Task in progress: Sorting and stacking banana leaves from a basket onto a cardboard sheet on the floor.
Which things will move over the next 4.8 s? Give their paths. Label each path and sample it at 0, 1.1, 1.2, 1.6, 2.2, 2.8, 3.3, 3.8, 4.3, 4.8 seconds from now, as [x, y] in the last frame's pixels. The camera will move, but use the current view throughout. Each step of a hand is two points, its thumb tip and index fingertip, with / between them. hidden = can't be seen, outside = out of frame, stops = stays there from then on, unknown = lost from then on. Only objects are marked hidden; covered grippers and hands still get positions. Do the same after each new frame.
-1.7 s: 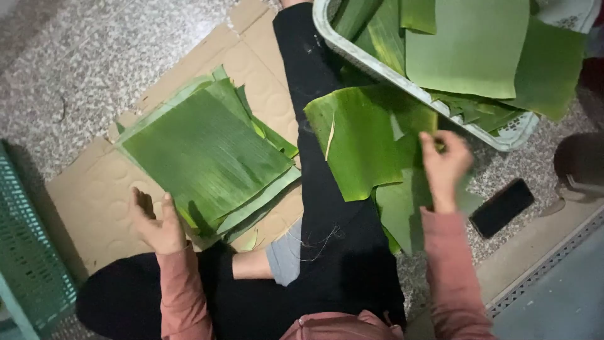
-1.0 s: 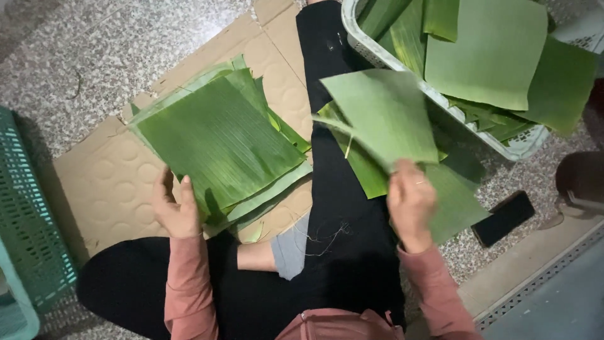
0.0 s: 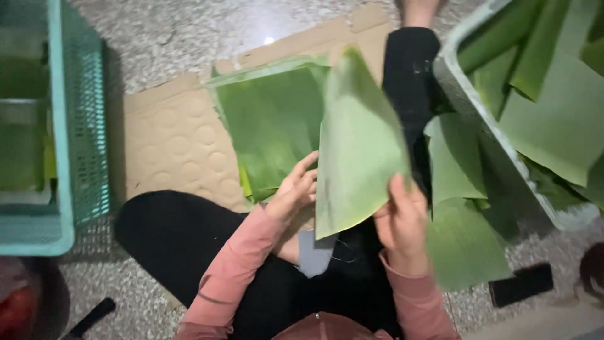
large pale banana leaf: [359, 146] [272, 103] [267, 104] stops
bunch of banana leaves: [557, 113] [557, 113] [557, 113] [556, 122] [550, 117] [539, 116] [542, 113] [545, 106] [556, 105] outside
left hand: [308, 178]/[317, 153] [282, 156]/[282, 145] [284, 156]/[283, 146] [282, 159]/[279, 146] stops
right hand: [399, 180]/[390, 169] [377, 132]/[386, 123] [462, 123]/[469, 119] [574, 156]/[599, 150] [584, 139]/outside [582, 132]/[595, 141] [585, 122]/outside [583, 122]/outside [587, 115]/outside [556, 142]/[568, 125]

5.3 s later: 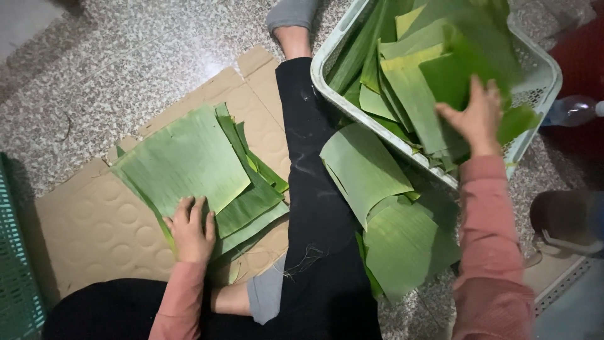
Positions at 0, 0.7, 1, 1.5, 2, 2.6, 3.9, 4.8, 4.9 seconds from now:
pale curved banana leaf: hidden [481, 41] [479, 46] [494, 19] [349, 92] [386, 48] stops
light green square banana leaf: hidden hidden hidden hidden [446, 53] [476, 51] [214, 174] [208, 187] [211, 187]
left hand: [212, 216]/[202, 199] [211, 215]/[202, 199] [212, 215]/[202, 200] [210, 214]/[200, 199] [211, 218]/[202, 202] [195, 214]/[191, 204] [202, 207]/[200, 194] [176, 204]/[172, 210] [176, 202]/[172, 209]
right hand: [435, 107]/[473, 75] [475, 83]/[494, 64] [465, 90]/[489, 73] [552, 39]/[570, 1] [396, 97]/[425, 97] [498, 88]/[526, 65] [280, 162]/[298, 129] [267, 188]/[270, 188] [269, 188]/[272, 189]

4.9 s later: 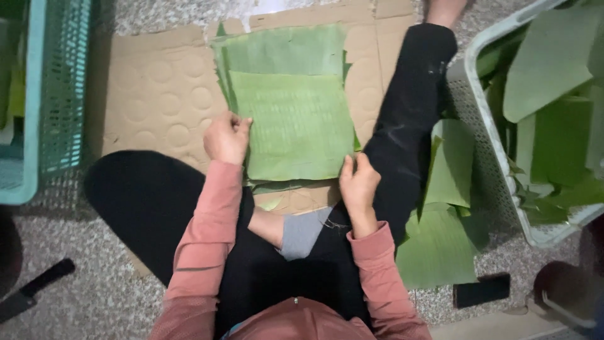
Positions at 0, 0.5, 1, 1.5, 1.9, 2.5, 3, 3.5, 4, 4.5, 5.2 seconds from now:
split banana leaf: [451, 165] [451, 165] [486, 218] [453, 209] [350, 138] [304, 111] [212, 192] [204, 177] [235, 135] [547, 297] [547, 297]
yellow-edged banana leaf: [525, 151] [525, 151] [525, 151] [525, 151] [525, 151] [525, 151] [525, 151] [525, 151] [525, 151] [525, 151] outside
left hand: [247, 123]/[239, 127] [243, 119]/[231, 119] [250, 128]/[247, 126] [309, 165]/[310, 155] [313, 161]/[293, 146] [260, 137]/[257, 126] [190, 174]/[202, 160] [158, 215]/[171, 197] [138, 197]/[162, 172] [251, 136]/[286, 121] [248, 138]/[278, 123]
right hand: [348, 157]/[349, 159] [414, 188]/[457, 184] [525, 236]/[528, 232] [457, 246]/[474, 237] [383, 157]/[406, 173] [343, 138]/[350, 125] [328, 169]/[312, 158] [303, 160]/[302, 162] [330, 148]/[331, 151] [531, 220]/[529, 223] outside

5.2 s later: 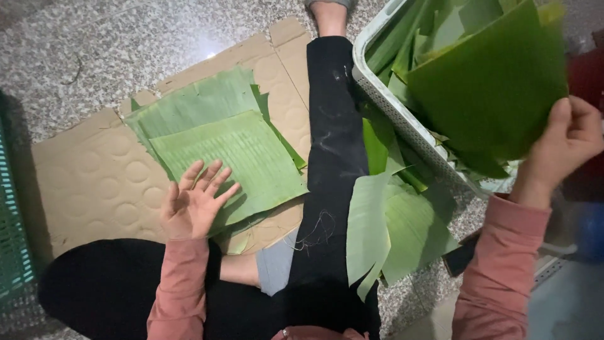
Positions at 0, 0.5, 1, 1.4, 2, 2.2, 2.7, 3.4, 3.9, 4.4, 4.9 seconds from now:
yellow-edged banana leaf: [491, 90] [400, 160] [423, 160] [423, 160] [423, 160] [423, 160] hidden hidden hidden hidden hidden
gray-green banana leaf: hidden hidden hidden [423, 129] [376, 150] [366, 154] [393, 166] [393, 166] [393, 166] [393, 166] hidden
glossy bright green banana leaf: [452, 108] [452, 108] [452, 108] [452, 108] [452, 108] [452, 108] [436, 100] [287, 287] [237, 177] [267, 158] [367, 182]
left hand: [173, 186]/[199, 163] [174, 182]/[200, 164] [176, 182]/[200, 162] [178, 183]/[203, 163] [198, 188]/[220, 167] [201, 187]/[224, 168] [207, 187]/[226, 167] [291, 274]/[286, 263] [191, 173]/[180, 165] [184, 176]/[150, 154] [195, 181]/[187, 164]
right hand: [561, 104]/[562, 100] [386, 204]/[382, 200] [466, 106]/[473, 104] [428, 148]/[432, 142] [351, 194]/[350, 187] [343, 199]/[342, 191] [458, 118]/[477, 113] [322, 263]/[318, 267] [282, 176]/[285, 160] [317, 146]/[322, 138] [452, 124]/[473, 112]

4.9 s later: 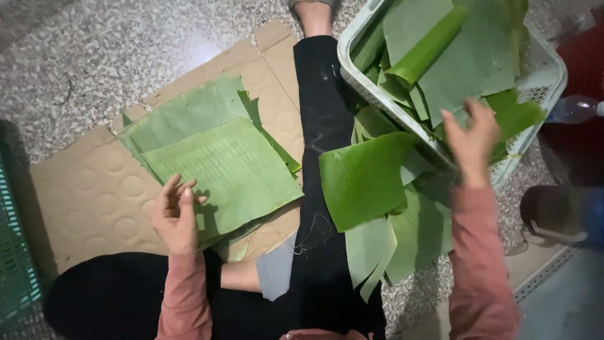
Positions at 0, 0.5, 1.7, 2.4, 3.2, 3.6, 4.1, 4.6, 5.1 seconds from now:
rolled banana leaf: [427, 47] [449, 43] [405, 259] stops
dark green banana leaf: hidden hidden [497, 67] [396, 185] stops
dark banana leaf with small holes: hidden hidden hidden [482, 43] [239, 188] [223, 165] [209, 157] [209, 151] [246, 188]
green ribbed banana leaf: hidden hidden hidden hidden hidden [435, 47] [435, 47] [480, 35] [279, 178]
left hand: [187, 194]/[177, 177] [187, 192]/[180, 177] [192, 193]/[188, 181] [191, 195]/[188, 184] [210, 200]/[202, 207] [189, 182]/[186, 179] [231, 190]/[228, 178] [230, 191]/[224, 179] [256, 215]/[241, 199]
right hand: [445, 115]/[465, 101] [447, 69]/[446, 58] [545, 111]/[551, 98] [481, 73]/[484, 70] [362, 162]/[308, 154] [264, 151]/[268, 124] [255, 140]/[261, 115] [451, 78]/[458, 71] [333, 165]/[334, 164]

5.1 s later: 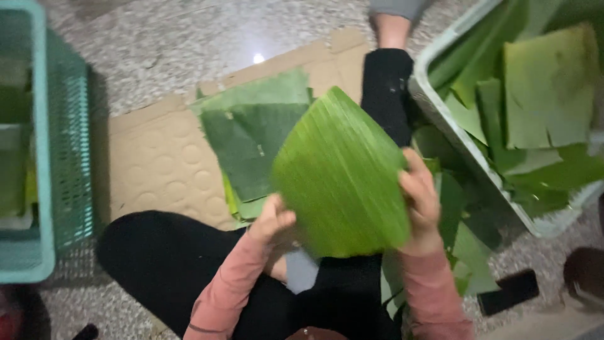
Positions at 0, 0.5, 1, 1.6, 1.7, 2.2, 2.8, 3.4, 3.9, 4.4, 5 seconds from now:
green ribbed banana leaf: [342, 179] [267, 127] [276, 126] [270, 134] [270, 134] [270, 134] [270, 134] [270, 134] hidden hidden hidden
green banana leaf with yellow rim: [491, 113] [491, 113] [491, 113] [534, 106] [534, 121] [322, 232] [354, 204] [350, 220] [266, 136] [269, 136] [275, 138]
left hand: [297, 209]/[282, 191] [236, 158]/[228, 142] [276, 178]/[275, 162] [277, 179]/[271, 161] [281, 177]/[273, 157] [305, 243]/[321, 219] [306, 197]/[305, 198] [290, 236]/[301, 222] [237, 194]/[252, 183] [263, 188]/[273, 171] [279, 192]/[283, 176]
right hand: [394, 179]/[397, 178] [317, 131]/[318, 128] [347, 126]/[353, 108] [566, 122]/[577, 109] [581, 153]/[577, 149] [347, 198]/[343, 195] [386, 202]/[400, 218] [397, 221]/[392, 214] [317, 163]/[303, 161] [331, 172]/[310, 162] [474, 138]/[490, 111]

